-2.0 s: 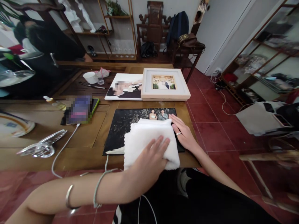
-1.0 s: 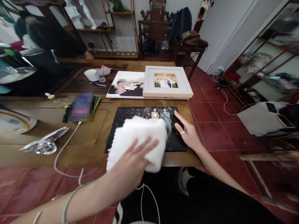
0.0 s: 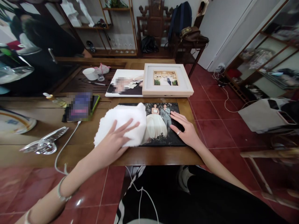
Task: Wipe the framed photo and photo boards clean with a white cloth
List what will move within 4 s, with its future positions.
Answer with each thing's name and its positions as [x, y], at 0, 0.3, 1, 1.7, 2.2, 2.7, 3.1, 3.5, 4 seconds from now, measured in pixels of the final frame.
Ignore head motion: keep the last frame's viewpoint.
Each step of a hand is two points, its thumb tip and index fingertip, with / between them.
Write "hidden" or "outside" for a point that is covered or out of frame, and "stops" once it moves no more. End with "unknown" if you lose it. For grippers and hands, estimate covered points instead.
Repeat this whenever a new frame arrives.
white cloth: [121, 126] [124, 130] [117, 139] [120, 105] [137, 139] [136, 118] [146, 142] [148, 109] [150, 146]
left hand: [126, 143]/[130, 148] [124, 146]/[134, 149] [123, 155]/[129, 160] [123, 116]/[129, 118] [134, 157]/[144, 160] [145, 132]/[150, 129] [154, 163]/[157, 160] [156, 121]/[160, 119] [163, 163]/[163, 158]

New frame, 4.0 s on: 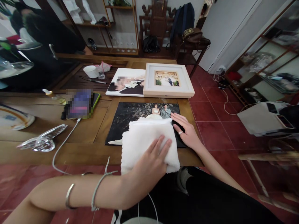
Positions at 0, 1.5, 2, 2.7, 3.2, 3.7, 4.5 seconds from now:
white cloth: [149, 146] [145, 125] [160, 106] [114, 109] [116, 153] [119, 106] [118, 124]
left hand: [163, 163]/[163, 159] [151, 139]/[157, 139] [163, 115]/[167, 119] [115, 122]/[123, 124] [105, 173]/[117, 181] [124, 119]/[126, 121] [120, 134]/[127, 133]

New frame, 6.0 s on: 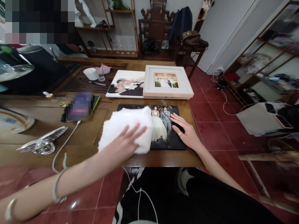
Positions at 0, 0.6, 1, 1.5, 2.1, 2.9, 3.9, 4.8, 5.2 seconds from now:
white cloth: [126, 131] [134, 111] [139, 152] [148, 112] [147, 130] [153, 150] [155, 106] [119, 142] [118, 112]
left hand: [134, 149]/[136, 148] [142, 122]/[148, 119] [149, 172]/[151, 169] [154, 125]/[160, 123] [156, 146]/[160, 143] [169, 171]/[170, 166] [160, 113]/[163, 114] [117, 159]/[124, 165] [114, 127]/[124, 129]

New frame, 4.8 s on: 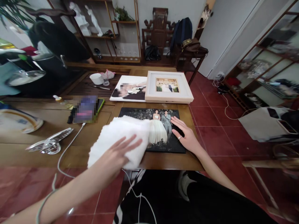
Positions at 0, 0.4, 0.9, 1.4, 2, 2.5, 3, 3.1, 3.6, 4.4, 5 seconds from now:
white cloth: [121, 143] [120, 115] [122, 138] [120, 113] [125, 153] [132, 113] [143, 151] [142, 138] [148, 126] [150, 120] [148, 155]
left hand: [119, 160]/[125, 166] [117, 129]/[126, 131] [125, 158]/[125, 166] [124, 126]/[125, 129] [119, 174]/[123, 186] [137, 124]/[143, 126] [145, 178]/[151, 179] [145, 159]/[152, 161] [157, 146]/[160, 142] [161, 134]/[163, 130] [160, 180]/[161, 172]

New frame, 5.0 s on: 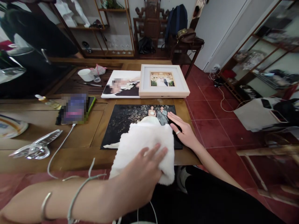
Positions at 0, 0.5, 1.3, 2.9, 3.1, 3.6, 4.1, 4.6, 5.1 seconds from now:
white cloth: [144, 153] [161, 108] [114, 106] [106, 158] [111, 135] [107, 130] [103, 141] [115, 113] [133, 144]
left hand: [158, 178]/[158, 169] [168, 116]/[171, 118] [121, 117]/[124, 119] [97, 182]/[111, 188] [107, 151]/[117, 156] [111, 147]/[121, 148] [106, 160]/[115, 163] [123, 125]/[131, 126] [137, 167]/[144, 167]

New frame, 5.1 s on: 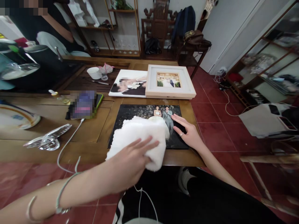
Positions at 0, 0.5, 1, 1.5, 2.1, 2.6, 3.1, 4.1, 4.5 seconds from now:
white cloth: [138, 142] [141, 119] [144, 123] [152, 129] [151, 116] [161, 153] [156, 111] [123, 108] [119, 148]
left hand: [142, 164]/[149, 165] [148, 134]/[154, 133] [152, 140]/[158, 137] [162, 149]/[164, 144] [164, 129]/[166, 125] [179, 176]/[177, 167] [167, 120]/[167, 122] [126, 119]/[132, 121] [118, 165]/[128, 169]

